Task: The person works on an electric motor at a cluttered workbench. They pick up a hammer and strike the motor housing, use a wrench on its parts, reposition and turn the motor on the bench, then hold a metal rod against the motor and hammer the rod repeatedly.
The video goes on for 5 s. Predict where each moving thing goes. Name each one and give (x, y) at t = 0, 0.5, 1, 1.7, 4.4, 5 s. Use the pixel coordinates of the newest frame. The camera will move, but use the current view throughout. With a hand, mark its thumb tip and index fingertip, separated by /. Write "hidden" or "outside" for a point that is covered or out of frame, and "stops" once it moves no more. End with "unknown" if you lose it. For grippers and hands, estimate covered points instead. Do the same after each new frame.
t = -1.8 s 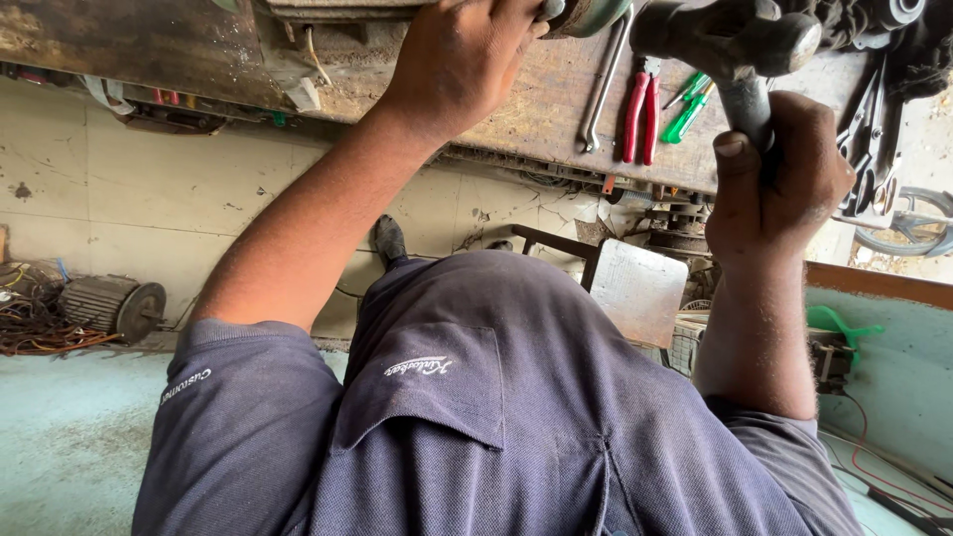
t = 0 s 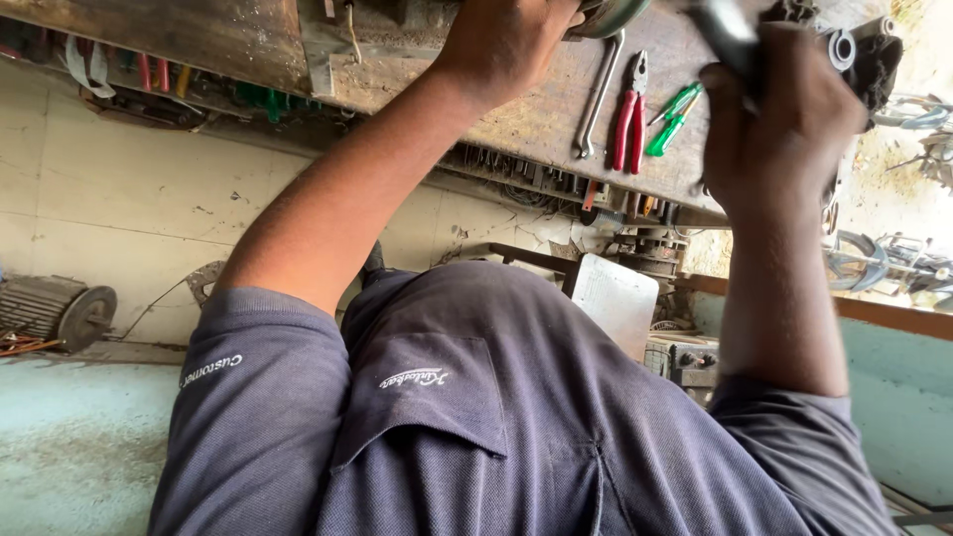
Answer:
ball-peen hammer with steel handle: (733, 42) (704, 38) (695, 51) (740, 101) (788, 78) (753, 103)
right hand: (720, 71)/(742, 63) (697, 71)/(720, 79) (683, 75)/(705, 84) (730, 118)/(741, 123) (736, 79)/(749, 73) (744, 128)/(738, 132)

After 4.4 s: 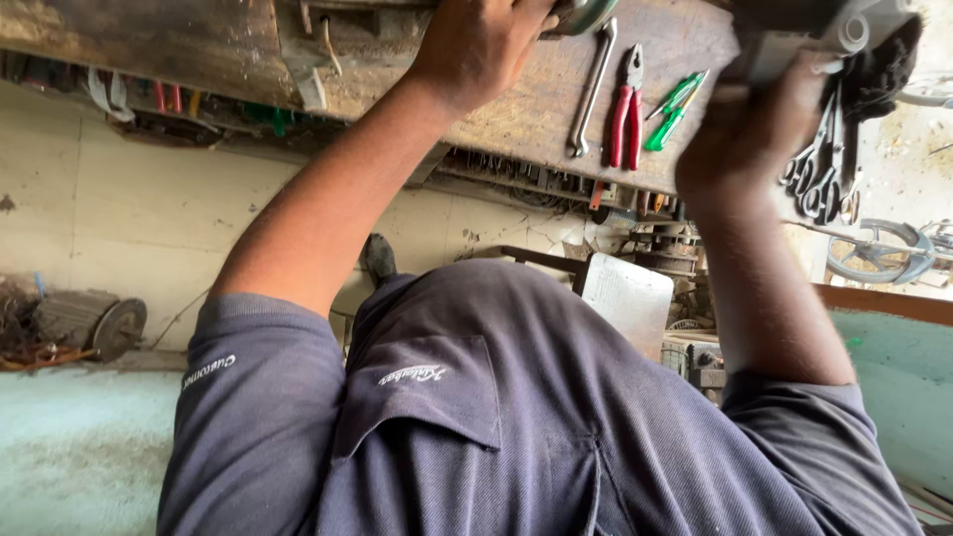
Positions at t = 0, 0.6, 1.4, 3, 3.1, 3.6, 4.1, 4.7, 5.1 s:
ball-peen hammer with steel handle: (767, 63) (734, 89) (729, 54) (666, 56) (647, 58) (719, 198) (733, 231) (788, 136) (778, 113)
short steel rod (chisel): hidden outside (571, 4) hidden (558, 27) (534, 122) (618, 136) (685, 146) (685, 146)
right hand: (712, 67)/(728, 61) (723, 117)/(723, 121) (715, 77)/(742, 76) (666, 76)/(678, 83) (644, 87)/(662, 93) (714, 206)/(707, 211) (711, 242)/(716, 225) (759, 151)/(776, 127) (714, 114)/(741, 100)

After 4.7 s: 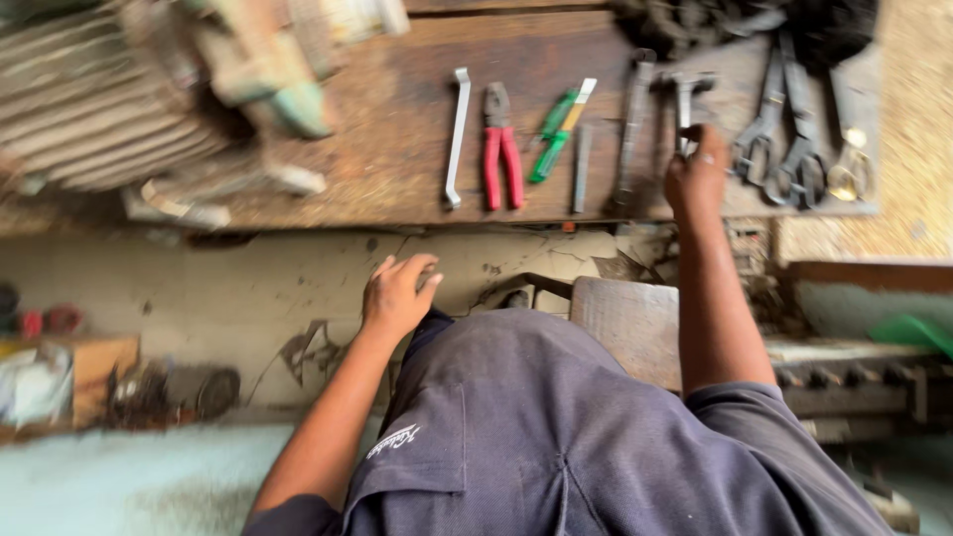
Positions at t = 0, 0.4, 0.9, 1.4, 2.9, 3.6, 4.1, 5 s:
ball-peen hammer with steel handle: (685, 131) (672, 106) (643, 137) stops
silver offset ring wrench: (457, 138) (457, 138) (456, 130) (367, 269) (348, 189) (326, 189) (342, 204) (351, 202)
left hand: (439, 274)/(434, 258) (373, 301)/(368, 287) (332, 289)/(333, 272) (294, 238)/(299, 196) (349, 200)/(328, 148) (335, 185)/(319, 131) (353, 200)/(345, 147) (351, 218)/(337, 185)
right hand: (682, 147)/(689, 117) (623, 120)/(647, 97) (444, 141)/(462, 131) (383, 305)/(386, 286) (373, 212)/(369, 189) (345, 223)/(347, 204) (358, 219)/(357, 215) (367, 225)/(368, 220)

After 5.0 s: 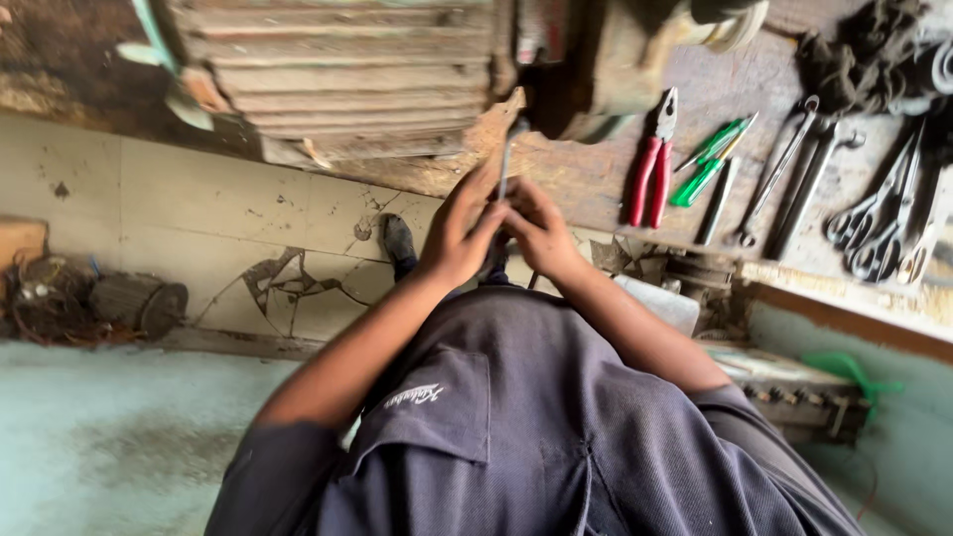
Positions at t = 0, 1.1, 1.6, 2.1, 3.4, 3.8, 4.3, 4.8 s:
ball-peen hammer with steel handle: (806, 186) (818, 167) (771, 207) (491, 189) (522, 139) (479, 164) (505, 132) (503, 156)
silver offset ring wrench: (502, 186) (466, 189) (501, 158) (548, 132) (534, 132) (535, 118) (528, 120) (523, 130)
left hand: (502, 206)/(487, 160) (469, 215)/(474, 254) (496, 193)/(502, 228) (543, 163)/(552, 203) (529, 156)/(527, 210) (531, 144)/(519, 183) (525, 150)/(522, 188) (519, 151)/(517, 186)
right hand: (498, 210)/(495, 203) (785, 166)/(805, 165) (788, 219)/(789, 194) (545, 182)/(533, 138) (578, 104)/(552, 82) (538, 131)/(488, 103) (562, 94)/(540, 58) (566, 109)/(529, 87)

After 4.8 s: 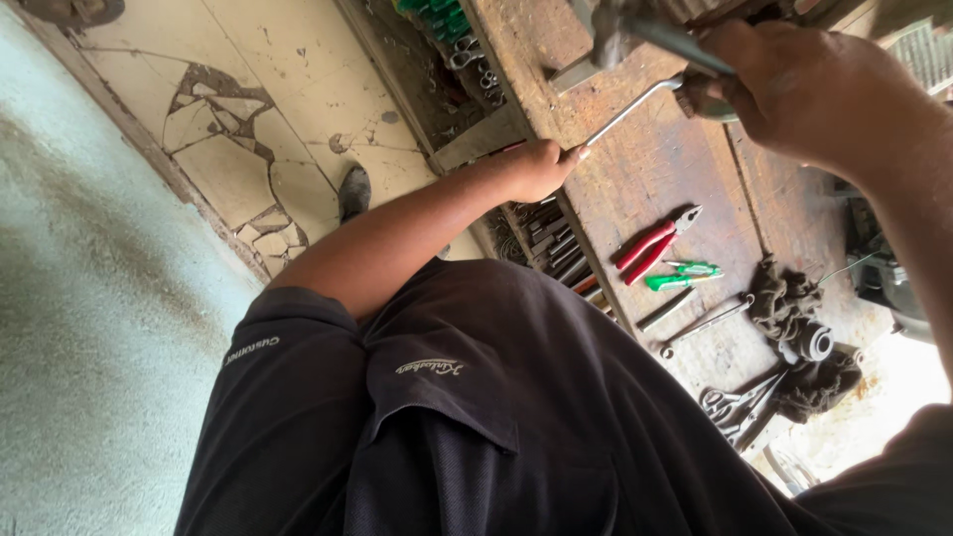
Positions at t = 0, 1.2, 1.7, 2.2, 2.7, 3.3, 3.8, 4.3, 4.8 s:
ball-peen hammer with steel handle: (688, 49) (710, 70) (710, 58) (715, 73) (725, 69) (725, 92) (750, 305) (726, 287) (726, 287)
silver offset ring wrench: (599, 136) (602, 135) (600, 134) (604, 138) (598, 137) (596, 136) (565, 137) (549, 140) (559, 151)
left hand: (585, 146)/(551, 175) (585, 153)/(552, 185) (584, 153)/(548, 187) (589, 158)/(551, 176) (586, 157)/(556, 174) (580, 162)/(556, 171) (552, 169)/(522, 181) (523, 207)/(500, 193) (504, 209)/(520, 181)
right hand: (725, 79)/(708, 51) (752, 88)/(734, 64) (754, 91)/(742, 59) (751, 98)/(739, 73) (757, 90)/(747, 62) (758, 127)/(745, 88) (721, 309)/(739, 305) (609, 262)/(627, 234) (570, 140)/(552, 138)

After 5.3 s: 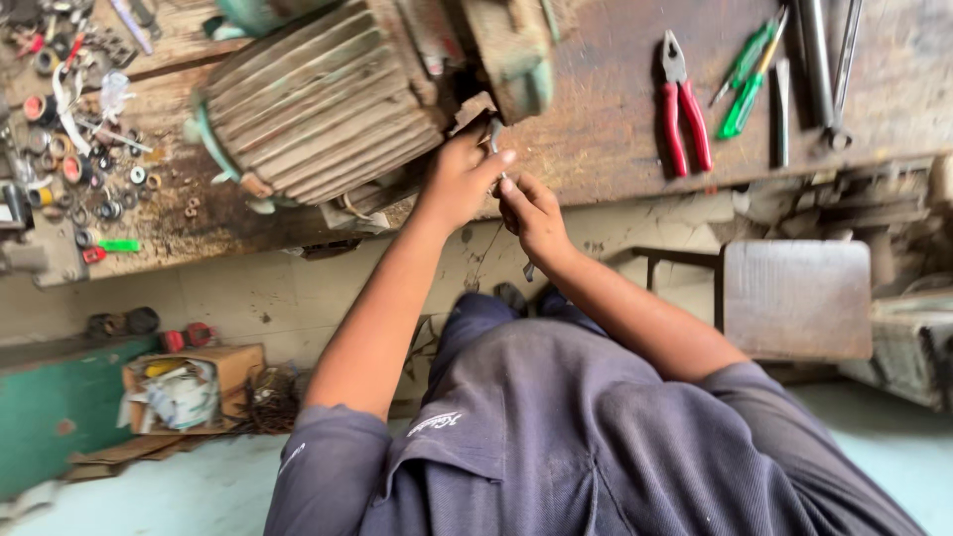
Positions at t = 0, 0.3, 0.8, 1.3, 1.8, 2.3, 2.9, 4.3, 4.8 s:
silver offset ring wrench: (508, 191) (506, 186) (536, 206) (545, 205) (531, 204) (531, 211) (628, 216) (520, 183) (510, 189)
left hand: (513, 154)/(506, 132) (506, 188)/(498, 132) (528, 212)/(523, 128) (538, 196)/(538, 111) (528, 197)/(538, 118) (524, 199)/(525, 126) (523, 273)/(534, 258) (529, 204)/(502, 120) (504, 193)/(495, 123)
right hand: (507, 183)/(501, 197) (510, 191)/(505, 203) (545, 239)/(542, 244) (536, 251)/(550, 216) (530, 248)/(539, 218) (523, 284)/(536, 276) (602, 249)/(609, 229) (523, 194)/(530, 176) (510, 213)/(520, 195)

